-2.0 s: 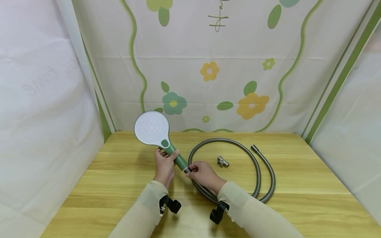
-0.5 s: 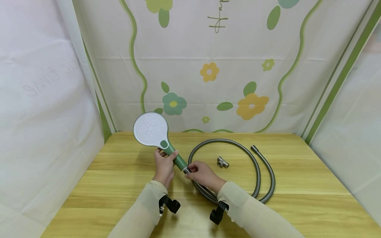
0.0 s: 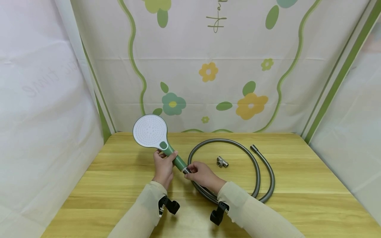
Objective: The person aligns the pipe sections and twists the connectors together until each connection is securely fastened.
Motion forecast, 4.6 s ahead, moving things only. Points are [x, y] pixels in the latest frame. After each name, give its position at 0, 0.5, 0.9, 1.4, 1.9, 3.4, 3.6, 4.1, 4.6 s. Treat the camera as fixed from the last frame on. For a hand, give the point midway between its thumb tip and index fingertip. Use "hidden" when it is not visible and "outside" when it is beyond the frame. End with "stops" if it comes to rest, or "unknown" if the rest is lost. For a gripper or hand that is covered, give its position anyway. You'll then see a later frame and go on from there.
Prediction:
green and white shower head: [159, 141] [158, 142] [158, 141] [156, 142] [154, 144] [151, 150] [152, 151] stops
left hand: [168, 150] [167, 151] [167, 150] [165, 151] [162, 152] [160, 157] stops

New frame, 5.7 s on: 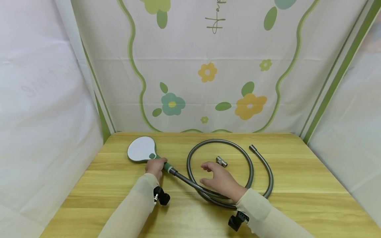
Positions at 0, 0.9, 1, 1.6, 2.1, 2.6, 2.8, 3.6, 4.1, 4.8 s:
left hand: [161, 162] [159, 165] [158, 164] [158, 157] [159, 152] [167, 142] [172, 139] [191, 132] [200, 133] [207, 137]
right hand: [200, 175] [204, 174] [204, 174] [208, 174] [216, 174] [225, 172] [227, 170] [235, 163] [239, 157] [246, 147]

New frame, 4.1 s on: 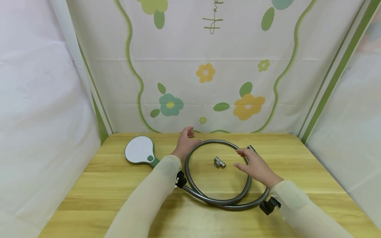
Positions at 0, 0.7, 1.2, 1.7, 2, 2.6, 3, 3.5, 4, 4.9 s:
left hand: [198, 133] [205, 138] [213, 145] [217, 151] [218, 153] [220, 156] [222, 160] [223, 163] [222, 164] [222, 166]
right hand: [237, 158] [244, 148] [249, 146] [251, 146] [252, 147] [254, 148] [255, 150] [256, 151] [253, 150] [252, 151]

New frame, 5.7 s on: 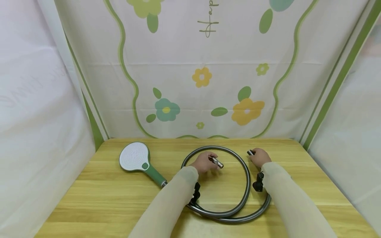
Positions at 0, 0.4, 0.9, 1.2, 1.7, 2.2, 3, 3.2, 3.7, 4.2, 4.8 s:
small metal T-shaped connector: [217, 162] [217, 160] [214, 157] [213, 157] [212, 156] [211, 155] [210, 154] [210, 153] [210, 152] stops
left hand: [220, 164] [220, 161] [217, 157] [217, 156] [215, 155] [213, 152] [211, 151] [211, 151] [212, 149] stops
right hand: [252, 156] [253, 154] [251, 152] [248, 151] [245, 151] [242, 153] [242, 155] [241, 155] [237, 157] [234, 159] [229, 161]

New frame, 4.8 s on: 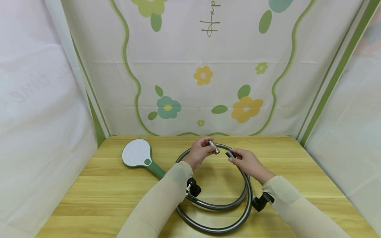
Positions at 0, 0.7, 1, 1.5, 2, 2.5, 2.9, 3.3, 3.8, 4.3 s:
left hand: [216, 143] [217, 143] [218, 144] [220, 143] [220, 144] [221, 145] stops

